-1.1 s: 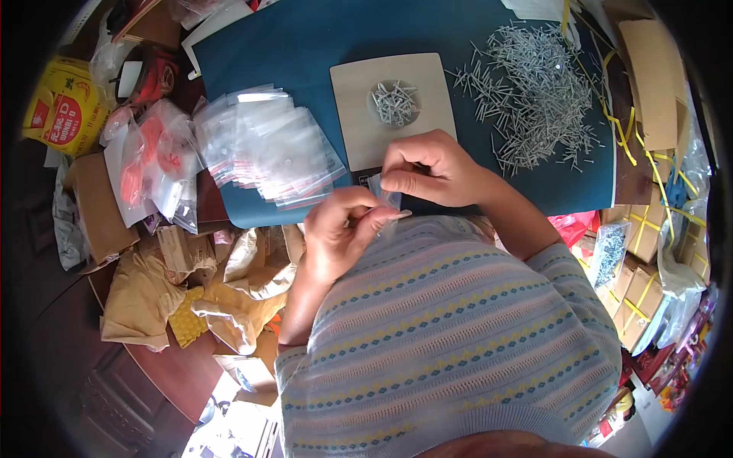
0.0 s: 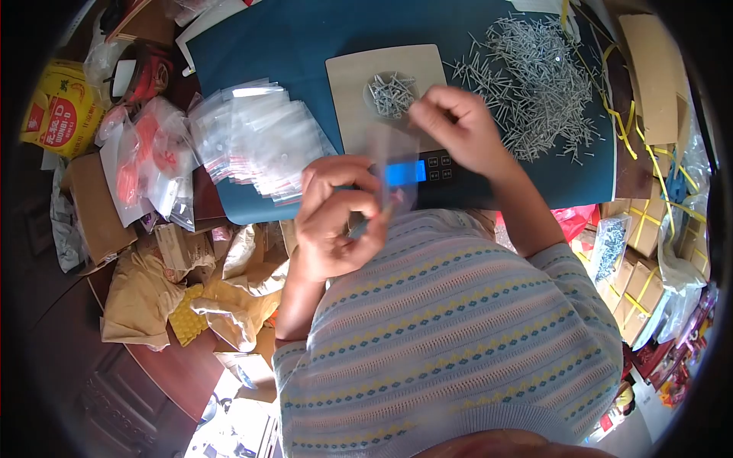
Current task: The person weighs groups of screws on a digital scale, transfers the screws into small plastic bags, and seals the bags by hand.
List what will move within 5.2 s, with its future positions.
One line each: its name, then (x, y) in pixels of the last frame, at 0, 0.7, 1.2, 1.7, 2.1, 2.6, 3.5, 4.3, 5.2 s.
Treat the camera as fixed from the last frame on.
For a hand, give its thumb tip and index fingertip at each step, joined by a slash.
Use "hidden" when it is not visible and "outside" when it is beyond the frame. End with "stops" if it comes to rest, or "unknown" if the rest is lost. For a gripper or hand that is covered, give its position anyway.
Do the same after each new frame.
small clear zip bag: (395, 166) (340, 162) (350, 145) (360, 128) (367, 139) (356, 159) hidden (365, 168) (274, 253)
small clear plastic cup: (389, 96) (402, 94) (404, 125) (414, 82) (402, 83) stops
small batch of silver screws: (391, 94) (392, 93) (401, 135) (363, 133) (371, 144) (354, 164) hidden (375, 163) hidden
left hand: (380, 206)/(369, 210) (348, 186)/(344, 182) (394, 159)/(402, 149) (356, 142)/(361, 135) (352, 153)/(351, 139) (366, 157)/(363, 138) (355, 159)/(353, 152) (335, 185)/(326, 182) (261, 265)/(253, 264)
right hand: (414, 108)/(425, 119) (392, 122)/(397, 66) (409, 144)/(386, 118) (411, 108)/(416, 58) (388, 119)/(394, 113) (380, 151)/(388, 140) (362, 163)/(377, 147) (393, 187)/(416, 168) (494, 55)/(503, 15)

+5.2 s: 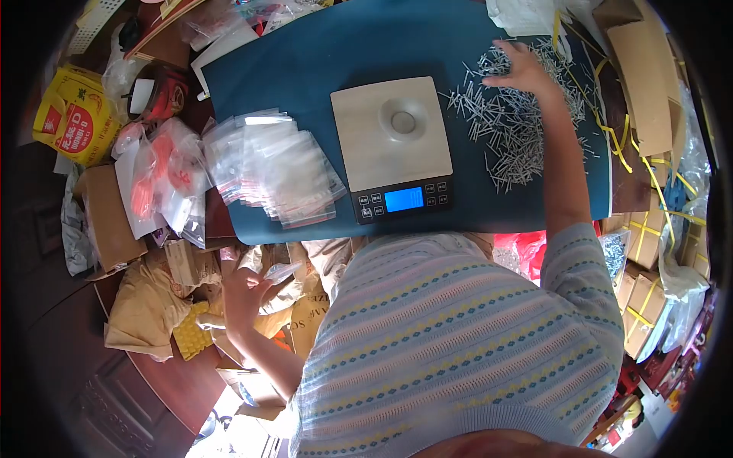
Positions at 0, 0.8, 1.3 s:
handful of silver screws: hidden (494, 74) (521, 54)
right hand: (487, 83)/(496, 42) (499, 84)/(490, 65) (523, 47)/(508, 33)

